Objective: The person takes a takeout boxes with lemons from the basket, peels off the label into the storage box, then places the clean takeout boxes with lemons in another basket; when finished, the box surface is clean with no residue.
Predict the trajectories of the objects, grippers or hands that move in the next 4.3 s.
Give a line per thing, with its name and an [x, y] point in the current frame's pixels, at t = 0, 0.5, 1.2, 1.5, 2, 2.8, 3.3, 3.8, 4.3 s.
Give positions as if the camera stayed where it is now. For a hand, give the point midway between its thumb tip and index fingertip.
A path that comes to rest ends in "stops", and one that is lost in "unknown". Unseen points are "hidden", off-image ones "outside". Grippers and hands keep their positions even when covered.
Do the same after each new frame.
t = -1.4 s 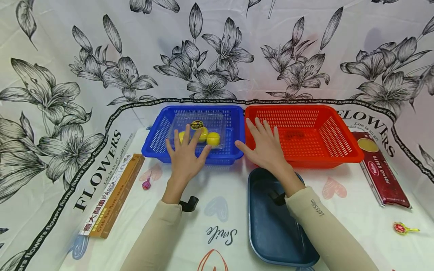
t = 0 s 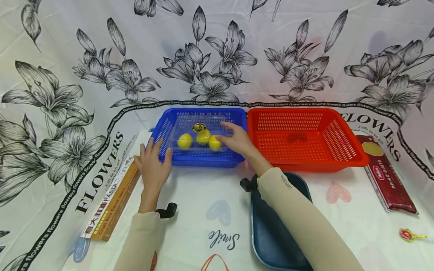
clear plastic takeout box with lemons: [200, 132] [200, 132] [198, 132] [194, 132] stops
left hand: [160, 144] [153, 144] stops
right hand: [213, 129] [212, 130] [213, 131] [210, 129] [206, 127] [204, 120] [209, 127] stops

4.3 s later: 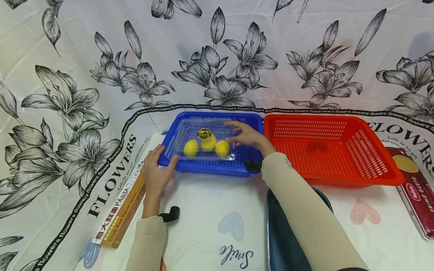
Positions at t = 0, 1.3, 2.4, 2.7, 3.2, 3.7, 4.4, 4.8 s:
clear plastic takeout box with lemons: [205, 139] [211, 135] [232, 126] [241, 130] [248, 140] [242, 158] [229, 189] [226, 201]
round black and gold label: [204, 134] [208, 129] [230, 121] [241, 125] [249, 135] [242, 153] [228, 186] [223, 200]
right hand: [220, 133] [225, 124] [256, 117] [269, 123] [279, 135] [274, 153] [261, 184] [253, 194]

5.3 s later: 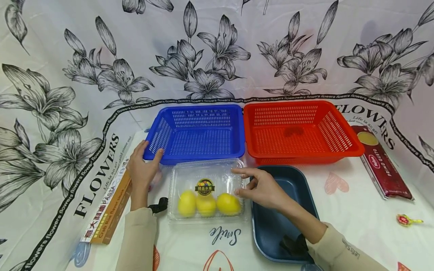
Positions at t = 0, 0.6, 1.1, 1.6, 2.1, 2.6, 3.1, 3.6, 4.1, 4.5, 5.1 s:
left hand: [148, 145] [148, 145] [148, 145] [149, 145] [164, 148] [184, 170] [187, 181] stops
right hand: [229, 184] [227, 186] [227, 185] [231, 177] [229, 164] [221, 166] [206, 176] [199, 183] [198, 187] [198, 188] [201, 181]

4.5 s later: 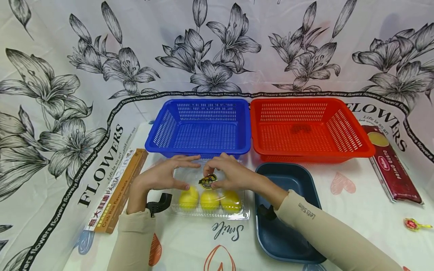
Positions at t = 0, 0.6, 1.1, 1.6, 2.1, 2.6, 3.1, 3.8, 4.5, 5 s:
round black and gold label: [208, 181] [212, 179] [233, 169] [259, 170] [268, 180] [269, 188] stops
right hand: [203, 183] [206, 176] [230, 166] [257, 166] [265, 177] [266, 185] [268, 187] [272, 179] [302, 154] [338, 141]

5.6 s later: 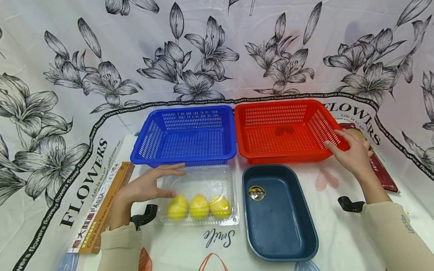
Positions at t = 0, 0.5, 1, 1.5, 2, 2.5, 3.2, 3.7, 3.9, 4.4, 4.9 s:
clear plastic takeout box with lemons: [199, 194] [198, 195] [198, 195] [197, 194] [198, 195] [198, 196] [199, 207] [204, 200] [210, 191] [232, 168] [250, 150]
left hand: [176, 185] [171, 183] [168, 181] [166, 182] [166, 183] [167, 183] [169, 186] [171, 177] [176, 169] [197, 144] [216, 128]

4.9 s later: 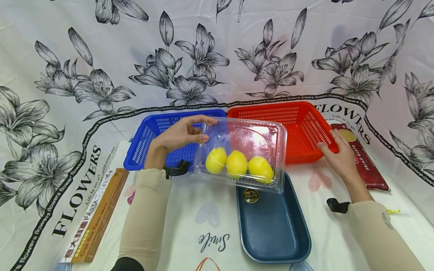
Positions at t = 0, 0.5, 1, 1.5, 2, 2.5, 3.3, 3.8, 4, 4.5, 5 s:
clear plastic takeout box with lemons: [241, 153] [253, 139] [266, 131] [273, 126] [278, 124] [281, 127] [285, 128] stops
left hand: [208, 132] [222, 119] [236, 112] [245, 109] [251, 110] [256, 114] [260, 116] [258, 116] [258, 115] [257, 111] [255, 108]

